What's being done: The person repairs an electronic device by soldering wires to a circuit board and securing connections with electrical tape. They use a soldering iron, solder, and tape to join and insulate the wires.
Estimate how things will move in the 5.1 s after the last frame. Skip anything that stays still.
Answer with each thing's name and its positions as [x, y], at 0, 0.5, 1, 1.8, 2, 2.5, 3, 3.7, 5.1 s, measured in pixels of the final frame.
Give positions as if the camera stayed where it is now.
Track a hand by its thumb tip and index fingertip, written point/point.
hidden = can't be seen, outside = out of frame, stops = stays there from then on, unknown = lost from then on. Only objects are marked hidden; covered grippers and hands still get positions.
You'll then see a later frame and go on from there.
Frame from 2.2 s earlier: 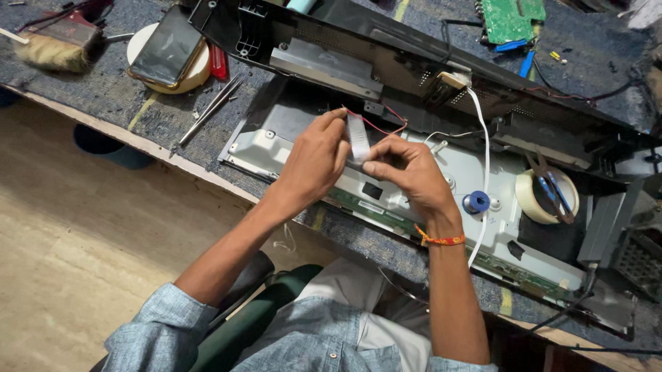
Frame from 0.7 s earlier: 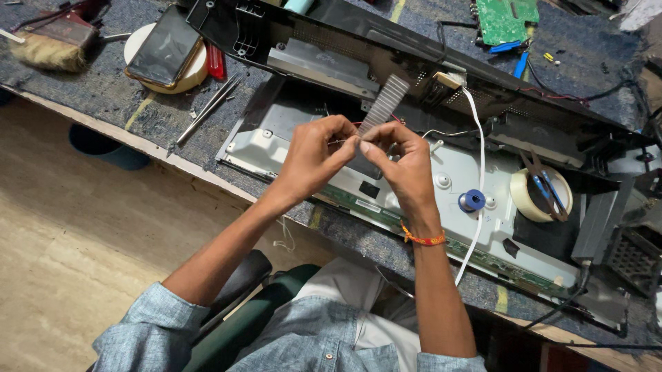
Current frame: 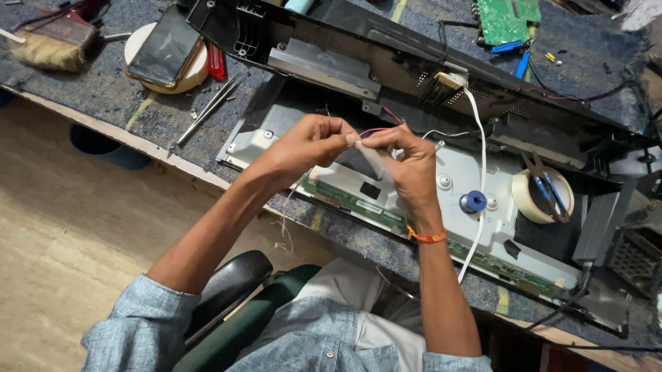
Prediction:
translucent white tape strip: [372, 158] [364, 145] [365, 144] [360, 148] [359, 145] [365, 146] [364, 146] [354, 136] [348, 137]
thin white and red spliced wire: [341, 145] [346, 140] [357, 145] [355, 150] [353, 145] [345, 147] [345, 151] [337, 132] [326, 143]
left hand: [355, 140]/[354, 149] [356, 144]/[353, 143] [354, 154]/[357, 143] [350, 153]/[344, 146] [352, 151]/[343, 144] [330, 114]/[328, 101] [343, 136]/[346, 141] [347, 129]/[339, 127] [343, 138]/[331, 138]
right hand: [368, 152]/[366, 144] [368, 149]/[365, 138] [366, 148]/[369, 141] [367, 145]/[364, 145] [366, 150]/[364, 141] [363, 150]/[365, 143] [365, 150]/[367, 141] [356, 140]/[359, 134] [355, 138]/[357, 129]

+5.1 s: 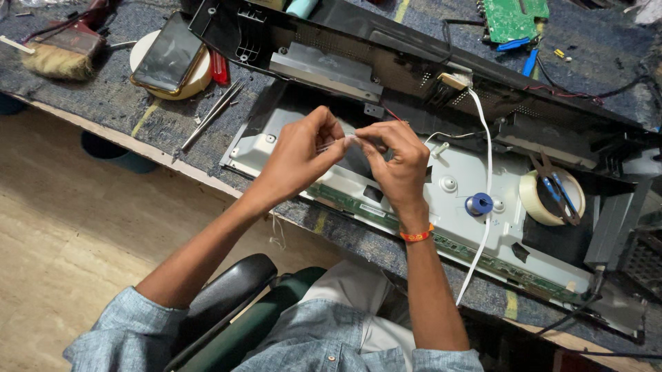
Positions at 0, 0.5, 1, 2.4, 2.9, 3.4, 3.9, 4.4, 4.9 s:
translucent white tape strip: [351, 139] [344, 122] [346, 120] [356, 171] [351, 143] [352, 118] [364, 120] [369, 132] [362, 156]
thin white and red spliced wire: [329, 146] [341, 139] [340, 141] [332, 141] [333, 144] [338, 143] [333, 146] [331, 147] [340, 140]
left hand: [346, 141]/[333, 141] [349, 134]/[347, 148] [344, 136]/[346, 147] [351, 144]/[347, 151] [349, 144]/[338, 132] [343, 138]/[348, 145] [347, 144]/[350, 143] [347, 144]/[346, 146] [344, 136]/[342, 144]
right hand: [358, 141]/[360, 131] [359, 142]/[359, 135] [357, 145]/[358, 139] [367, 151]/[359, 141] [361, 145]/[360, 137] [362, 151]/[360, 142] [355, 146]/[360, 138] [360, 149]/[359, 137] [361, 149]/[354, 139]

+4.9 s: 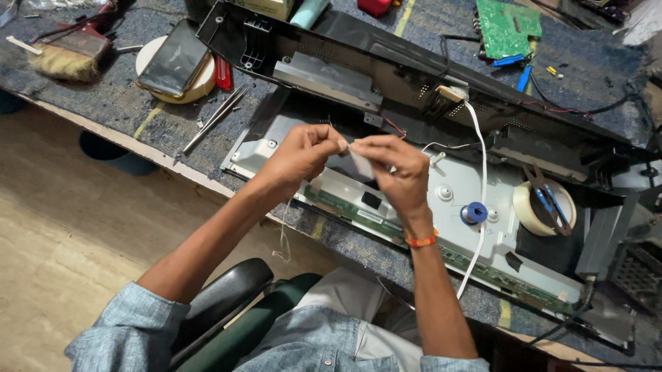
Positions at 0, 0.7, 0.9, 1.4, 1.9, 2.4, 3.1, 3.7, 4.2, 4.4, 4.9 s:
translucent white tape strip: [361, 163] [353, 148] [348, 149] [354, 124] [347, 166] [349, 147] [344, 153] [349, 147] [347, 163] [349, 167] [348, 153]
left hand: [343, 144]/[342, 151] [345, 154]/[342, 152] [346, 157]/[346, 151] [342, 148]/[341, 156] [338, 141]/[337, 156] [343, 152]/[340, 152] [344, 151]/[339, 153] [341, 153]/[337, 158] [336, 144]/[337, 159] [340, 146]/[340, 157] [340, 149]/[336, 159]
right hand: [360, 157]/[354, 147] [361, 135]/[351, 139] [356, 138]/[348, 130] [356, 141]/[367, 115] [359, 166]/[351, 162] [365, 154]/[361, 144] [352, 153]/[354, 144] [356, 150]/[353, 146] [366, 173]/[351, 157] [360, 170]/[354, 155] [348, 160]/[356, 149]

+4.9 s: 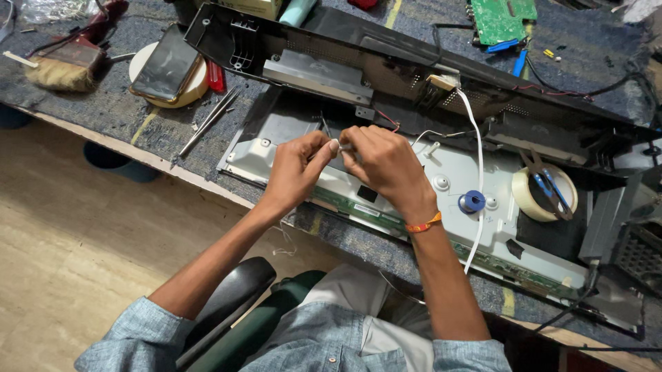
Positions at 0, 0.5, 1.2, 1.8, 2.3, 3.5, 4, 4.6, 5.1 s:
left hand: [334, 144]/[331, 154] [337, 147]/[332, 156] [341, 150]/[340, 151] [345, 148]/[341, 155] [339, 146]/[335, 154] [344, 148]/[336, 151] [346, 155]/[336, 157] [339, 141]/[335, 163] [346, 147]/[342, 165]
right hand: [343, 155]/[350, 143] [345, 149]/[353, 102] [354, 138]/[360, 113] [355, 153]/[355, 148] [368, 143]/[366, 134] [352, 151]/[355, 115] [356, 155]/[351, 126] [357, 155]/[357, 152] [362, 155]/[358, 142]

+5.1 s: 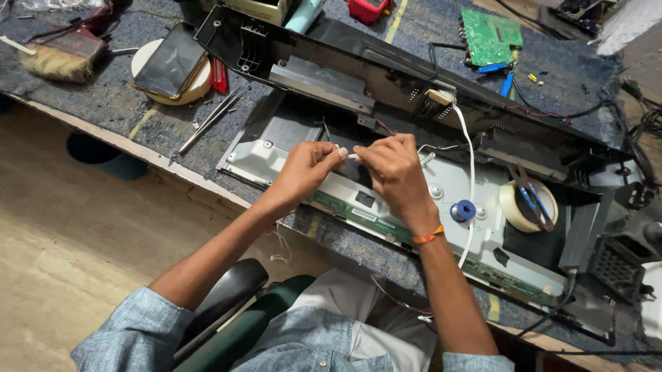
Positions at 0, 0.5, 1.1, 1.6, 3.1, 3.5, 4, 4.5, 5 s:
translucent white tape strip: [352, 156] [351, 153] [350, 156] [350, 156] [394, 206] stops
thin white and red spliced wire: [343, 156] [342, 155] [340, 158] [341, 157] [376, 258] [397, 319] [365, 293] [407, 283] [422, 276]
left hand: [345, 153]/[339, 171] [342, 154]/[337, 156] [347, 155]/[346, 159] [344, 153]/[346, 165] [368, 258]/[378, 254] [362, 357]/[373, 343] [374, 310]/[385, 296] [402, 294]/[389, 295] [406, 278]/[406, 268]
right hand: [359, 163]/[356, 149] [357, 161]/[357, 149] [351, 155]/[351, 146] [356, 157]/[352, 148] [337, 300]/[345, 279] [423, 314]/[413, 303] [390, 307]/[383, 297] [462, 291]/[468, 271] [432, 268]/[433, 258]

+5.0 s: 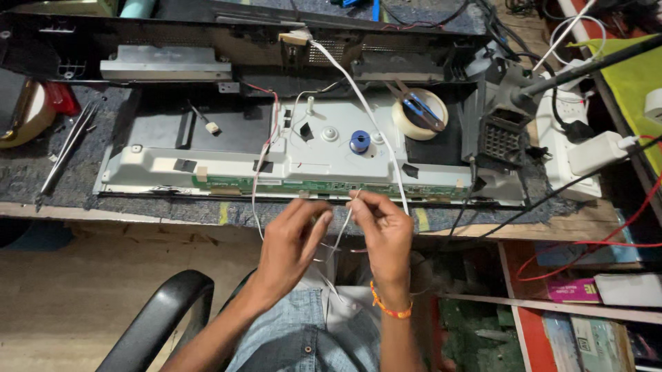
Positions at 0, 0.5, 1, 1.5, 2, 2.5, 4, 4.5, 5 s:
thin white and red spliced wire: [346, 215] [339, 218] [337, 229] [339, 231] [338, 232] [333, 228] [305, 189] [310, 193] [310, 193]
gray soldering iron: [574, 74] [574, 74] [574, 74] [574, 74] [574, 74] [574, 74] [509, 149] [358, 234] [350, 234]
left hand: [329, 222]/[328, 213] [336, 215]/[333, 209] [335, 225]/[334, 217] [337, 230]/[336, 220] [336, 224]/[335, 222] [327, 207]/[329, 209] [314, 181]/[321, 178] [325, 184]/[326, 190] [324, 184]/[324, 191]
right hand: [356, 204]/[354, 195] [344, 224]/[347, 215] [344, 232]/[363, 212] [346, 233]/[367, 224] [342, 232]/[359, 233] [339, 232]/[356, 244] [503, 161]/[516, 144] [350, 226]/[362, 213] [344, 228]/[355, 215]

